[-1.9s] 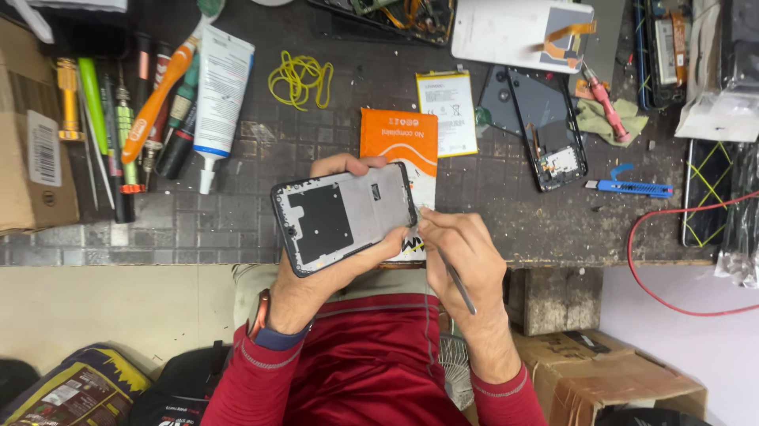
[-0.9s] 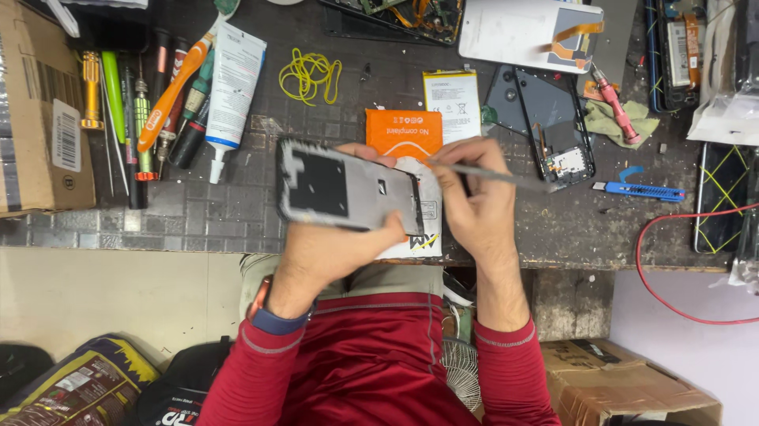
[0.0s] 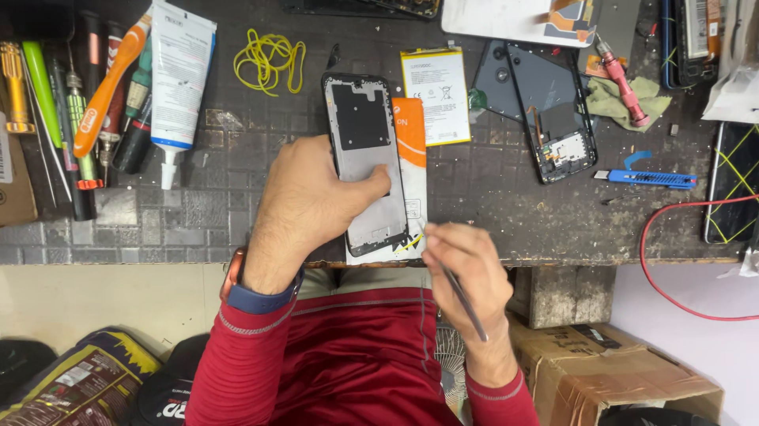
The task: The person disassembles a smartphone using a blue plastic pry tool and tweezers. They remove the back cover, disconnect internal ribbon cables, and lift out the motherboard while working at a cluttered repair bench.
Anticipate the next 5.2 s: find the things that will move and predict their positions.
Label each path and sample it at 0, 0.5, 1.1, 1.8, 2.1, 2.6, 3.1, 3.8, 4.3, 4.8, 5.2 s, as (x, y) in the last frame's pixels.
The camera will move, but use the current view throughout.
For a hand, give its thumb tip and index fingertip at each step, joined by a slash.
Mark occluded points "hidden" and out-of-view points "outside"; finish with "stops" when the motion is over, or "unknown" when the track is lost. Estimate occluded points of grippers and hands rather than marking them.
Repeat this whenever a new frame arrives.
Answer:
smartphone chassis with grey plate: (366, 163) (372, 164) (371, 164) (371, 165) (373, 162) (378, 162) (374, 165) (380, 163) (381, 156) stops
metal tweezers: (454, 285) (458, 302) (446, 307) (444, 306) (440, 266) (444, 235) (442, 210) (448, 244) (444, 168) (458, 265) (435, 122)
right hand: (423, 243)/(435, 240) (424, 259)/(439, 258) (423, 257)/(428, 259) (423, 253)/(424, 256) (423, 225)/(423, 228) (420, 206)/(423, 200) (419, 182)/(419, 173) (420, 204)/(425, 203) (420, 140)/(425, 139) (425, 226)/(433, 229) (411, 105)/(423, 106)

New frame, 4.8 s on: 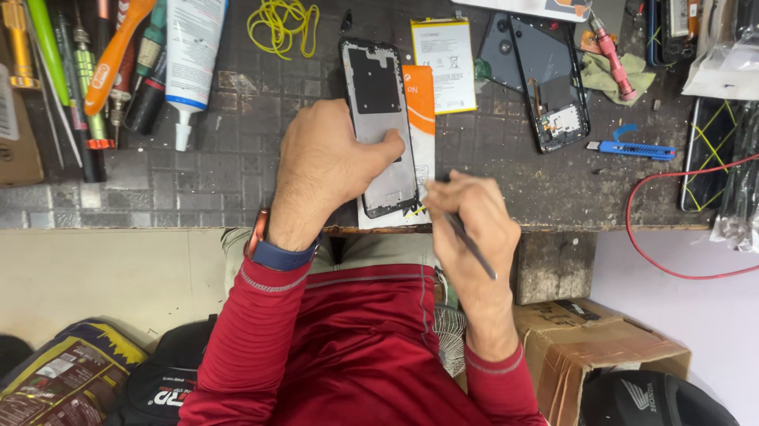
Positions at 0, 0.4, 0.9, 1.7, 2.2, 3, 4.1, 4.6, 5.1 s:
smartphone chassis with grey plate: (379, 127) (380, 126) (382, 130) (374, 139) (367, 138) (240, 145) (347, 193) (345, 188) (342, 197)
metal tweezers: (460, 233) (438, 95) (452, 256) (444, 240) (479, 236) (436, 267) (471, 164) (458, 242) (445, 258)
orange and white packet: (400, 146) (400, 146) (400, 146) (400, 146) (400, 146) (400, 146) (388, 182) (397, 188) (397, 179)
left hand: (395, 135)/(378, 129) (397, 135)/(372, 138) (396, 140)/(374, 140) (392, 141)/(377, 132) (378, 143)/(371, 135) (263, 145)/(268, 93) (397, 218)/(362, 144) (406, 207)/(351, 138) (407, 210)/(352, 143)
right hand: (427, 197)/(437, 199) (414, 78)/(427, 78) (434, 226)/(431, 215) (425, 212)/(426, 200) (444, 204)/(461, 205) (420, 221)/(407, 224) (442, 178)/(440, 173) (428, 206)/(442, 203) (416, 222)/(431, 229)

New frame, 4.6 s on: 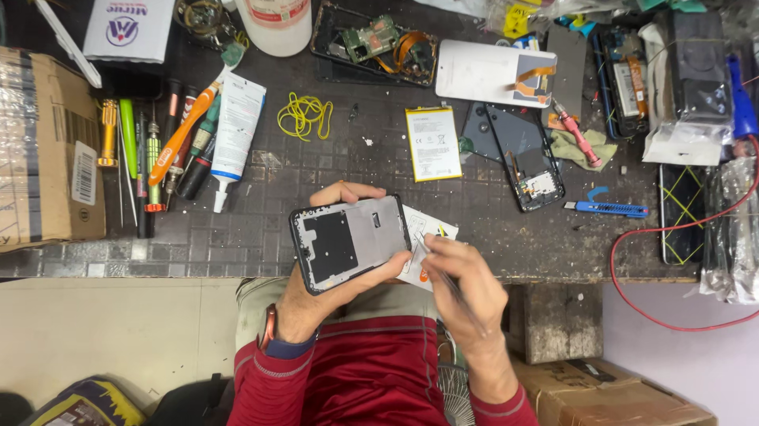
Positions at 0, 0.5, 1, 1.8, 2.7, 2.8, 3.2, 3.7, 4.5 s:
smartphone chassis with grey plate: (351, 243) (348, 251) (349, 252) (351, 250) (350, 242) (350, 245) (346, 240) (316, 244) (331, 266)
metal tweezers: (457, 293) (444, 309) (447, 309) (451, 298) (450, 232) (449, 230) (507, 216) (461, 251) (469, 241)
orange and white packet: (397, 243) (397, 235) (397, 236) (397, 237) (394, 241) (393, 241) (391, 236) (389, 238) (389, 212)
left hand: (406, 260)/(357, 200) (407, 263)/(358, 205) (407, 264)/(359, 205) (406, 261)/(362, 201) (402, 263)/(363, 200) (402, 261)/(360, 201) (396, 258)/(355, 201) (382, 250)/(311, 195) (412, 282)/(333, 210)
right hand: (428, 260)/(440, 256) (417, 275)/(431, 281) (419, 275)/(432, 279) (423, 263)/(431, 265) (413, 218)/(429, 219) (414, 217)/(429, 218) (467, 198)/(481, 196) (428, 237)/(434, 233) (461, 243)/(442, 246)

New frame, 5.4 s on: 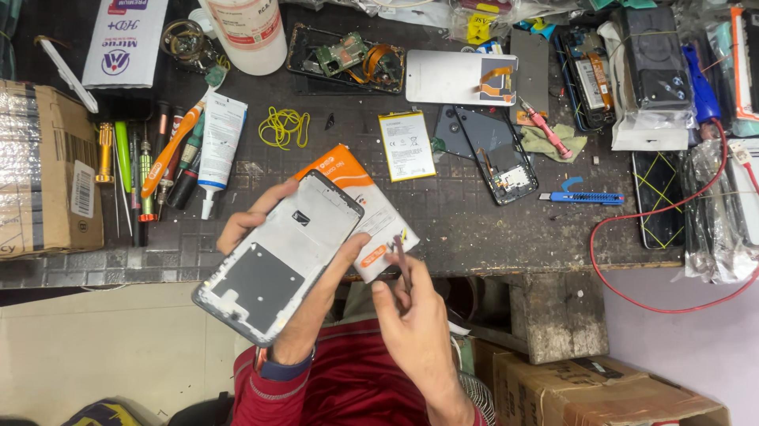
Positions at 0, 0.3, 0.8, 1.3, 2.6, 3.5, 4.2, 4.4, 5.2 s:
smartphone chassis with grey plate: (282, 256) (326, 266) (389, 279) (366, 245) (355, 219) stops
metal tweezers: (403, 267) (410, 285) (414, 262) (418, 239) (449, 317) (421, 322) (429, 326) (415, 295) (415, 276)
left hand: (364, 240)/(269, 213) (393, 258)/(320, 227) (382, 284)/(386, 270) (363, 235)/(365, 213) (358, 214)/(344, 204) stops
right hand: (381, 285)/(391, 258) (395, 295)/(384, 296) (420, 291)/(405, 274) (416, 256)/(400, 239) (420, 296)/(429, 288) (405, 287)/(412, 286) (410, 295)/(417, 295) (400, 268)/(409, 271) (392, 244)/(399, 246)

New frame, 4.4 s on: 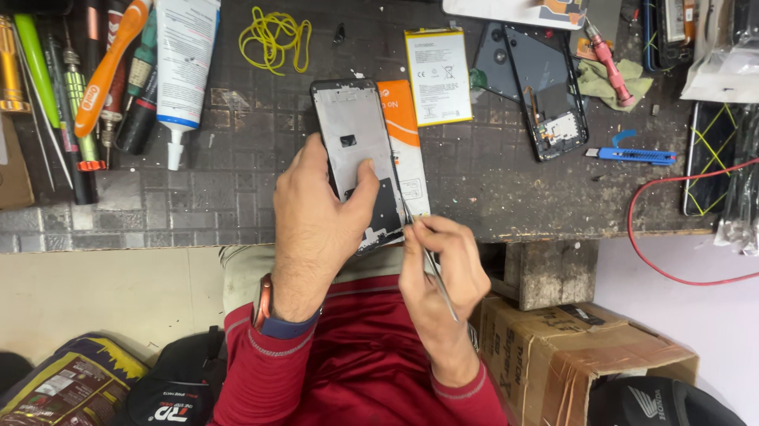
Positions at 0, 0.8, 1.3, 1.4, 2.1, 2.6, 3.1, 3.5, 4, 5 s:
smartphone chassis with grey plate: (358, 164) (359, 167) (357, 164) (359, 165) (362, 166) (366, 165) (339, 165) (333, 172) (327, 174) (359, 146)
metal tweezers: (428, 259) (432, 240) (434, 256) (458, 278) (500, 151) (510, 158) (521, 152) (546, 202) (471, 229) (501, 195)
left hand: (366, 162)/(341, 153) (367, 160)/(345, 149) (364, 161)/(344, 151) (364, 164)/(344, 149) (368, 160)/(346, 152) (372, 160)/(347, 154) (353, 164)/(343, 138) (351, 177)/(316, 142) (349, 181)/(315, 127) (376, 118)/(319, 63)
right hand: (412, 227)/(423, 232) (405, 201)/(415, 205) (409, 222)/(421, 225) (425, 237)/(440, 239) (518, 159)/(528, 179) (503, 173)/(530, 164) (518, 173)/(525, 162) (521, 192)/(530, 188) (437, 214)/(454, 209) (467, 194)/(482, 180)

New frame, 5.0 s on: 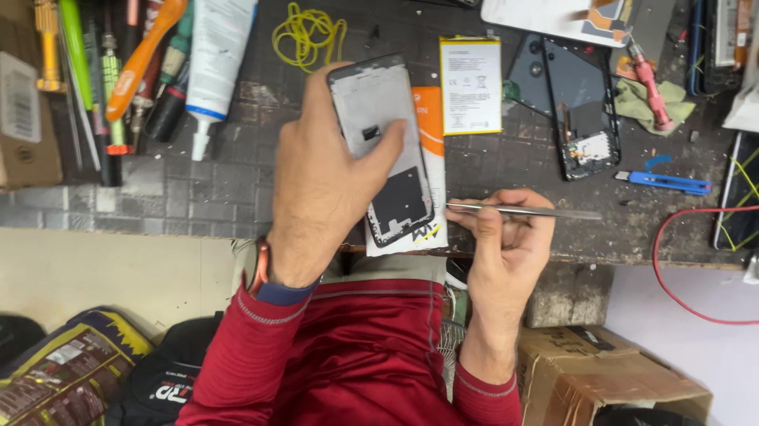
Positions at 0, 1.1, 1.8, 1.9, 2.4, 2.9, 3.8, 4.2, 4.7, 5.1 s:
smartphone chassis with grey plate: (382, 149) (382, 159) (380, 156) (380, 156) (392, 189) (415, 268) (434, 290) (432, 291) (424, 289) (424, 287)
metal tweezers: (522, 211) (510, 247) (493, 258) (469, 228) (527, 237) (670, 377) (548, 303) (508, 289) (456, 330) (445, 331)
left hand: (401, 123)/(349, 63) (413, 258)/(361, 162) (353, 260)/(352, 181) (318, 251)/(327, 173) (401, 225)/(433, 160) (439, 309)/(451, 197) (442, 296)/(457, 287) (432, 310)/(450, 284) (420, 302)/(433, 286) (422, 298)/(433, 287)
right hand: (487, 206)/(503, 193) (465, 244)/(479, 235) (406, 264)/(465, 257) (374, 257)/(452, 228) (410, 262)/(477, 213) (637, 382)/(654, 355) (453, 246)/(523, 295) (455, 257)/(519, 292) (440, 255)/(477, 299) (434, 256)/(465, 293)

